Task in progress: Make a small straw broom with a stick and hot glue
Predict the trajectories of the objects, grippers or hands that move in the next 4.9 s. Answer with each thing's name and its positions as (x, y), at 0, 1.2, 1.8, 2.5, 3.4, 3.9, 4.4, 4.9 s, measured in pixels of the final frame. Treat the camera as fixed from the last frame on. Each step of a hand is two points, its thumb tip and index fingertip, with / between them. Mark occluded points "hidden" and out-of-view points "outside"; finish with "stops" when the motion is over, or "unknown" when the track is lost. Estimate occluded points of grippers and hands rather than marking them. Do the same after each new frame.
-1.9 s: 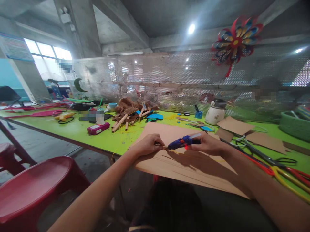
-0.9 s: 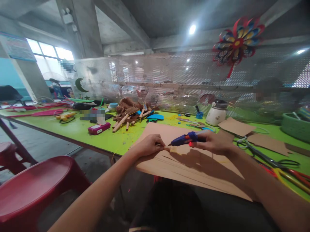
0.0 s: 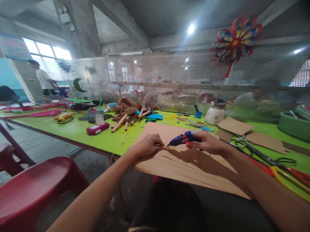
blue hot glue gun: (182, 139) (215, 114) (204, 124) (207, 125) stops
small broom with rolled brown paper handle: (162, 148) (162, 146) (162, 146) (163, 148) (166, 149) (167, 152) stops
right hand: (188, 144)/(184, 144) (212, 118)/(211, 117) (207, 126)/(206, 123) (187, 134)/(185, 135) (182, 163)/(186, 169) (175, 161)/(176, 165) (176, 159)/(176, 162) (176, 146)/(173, 149)

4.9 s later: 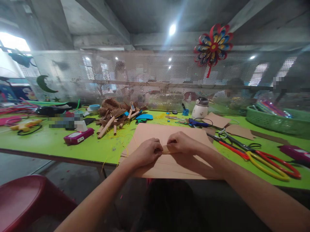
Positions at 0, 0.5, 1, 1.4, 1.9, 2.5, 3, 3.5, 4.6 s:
left hand: (160, 152)/(162, 154) (161, 152)/(163, 151) (164, 151)/(166, 154) (164, 152)/(165, 155) (164, 152)/(166, 154) (167, 153)/(166, 153) (167, 150)/(165, 153) (166, 149)/(166, 152) (169, 152)/(165, 153)
right hand: (171, 146)/(169, 149) (173, 147)/(169, 151) (171, 147)/(171, 151) (169, 154)/(171, 153) (168, 153)/(169, 151) stops

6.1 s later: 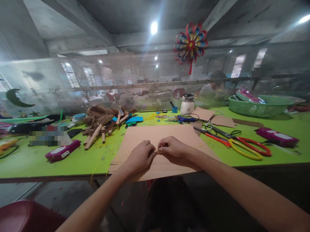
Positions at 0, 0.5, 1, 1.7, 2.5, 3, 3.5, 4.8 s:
small broom with rolled brown paper handle: (157, 152) (165, 150) (165, 151) (163, 151) (162, 151) (162, 151) (161, 149) (161, 148)
right hand: (159, 150)/(158, 152) (181, 144)/(180, 147) (176, 149)/(178, 151) (171, 150)/(173, 154) (172, 147)/(175, 154) (172, 147)/(170, 149) (172, 146)/(173, 147) (173, 144)/(173, 146)

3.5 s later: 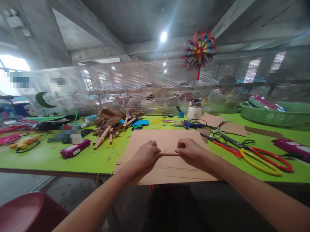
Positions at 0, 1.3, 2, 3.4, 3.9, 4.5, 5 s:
left hand: (163, 154)/(161, 156) (161, 153)/(159, 155) (161, 150)/(159, 154) (162, 151)/(158, 154) (159, 149)/(160, 150) stops
right hand: (177, 152)/(178, 153) (178, 150)/(179, 152) (182, 146)/(180, 146) (180, 147)/(179, 150) (180, 147)/(183, 152) (180, 149)/(180, 153) (178, 152)/(180, 155)

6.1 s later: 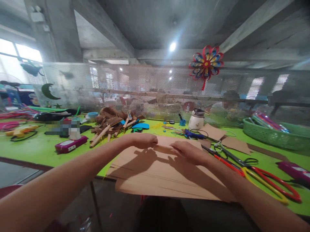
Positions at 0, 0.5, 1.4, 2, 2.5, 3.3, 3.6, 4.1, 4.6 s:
small broom with rolled brown paper handle: (163, 149) (167, 149) (166, 153) (168, 127) (169, 129) (163, 134) (162, 134) (160, 133) (159, 135)
left hand: (155, 145)/(152, 149) (159, 147)/(160, 150) (161, 152)/(158, 158) (172, 135)/(175, 138) (174, 136)/(175, 135) (166, 133)/(166, 135) (162, 131)/(164, 133) (161, 131)/(162, 133) (159, 130)/(161, 133)
right hand: (173, 150)/(172, 153) (175, 150)/(179, 156) (172, 161)/(171, 162) (178, 137)/(176, 144) (176, 139)/(175, 146) (166, 163)/(163, 150) (167, 148)/(165, 153) (164, 154)/(163, 153) (164, 152)/(160, 153)

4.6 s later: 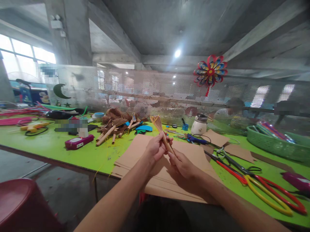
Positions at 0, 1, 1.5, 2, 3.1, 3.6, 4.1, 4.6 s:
blue hot glue gun: (194, 139) (194, 139) (194, 139) (194, 139) (194, 139) (192, 138) (200, 127) (196, 138)
small broom with rolled brown paper handle: (164, 137) (167, 134) (168, 134) (169, 134) (167, 138) (166, 138) (167, 141) (169, 144)
left hand: (164, 132)/(165, 135) (170, 136)/(168, 137) (170, 137)/(170, 137) (171, 138)/(171, 138) (166, 137)/(165, 137) (166, 136)/(167, 137) unknown
right hand: (168, 153)/(164, 155) (171, 151)/(169, 155) (170, 153)/(167, 154) (169, 153)/(165, 153) (202, 137)/(202, 142) (194, 141)/(194, 138) (196, 135)/(195, 134) (194, 144)/(192, 150)

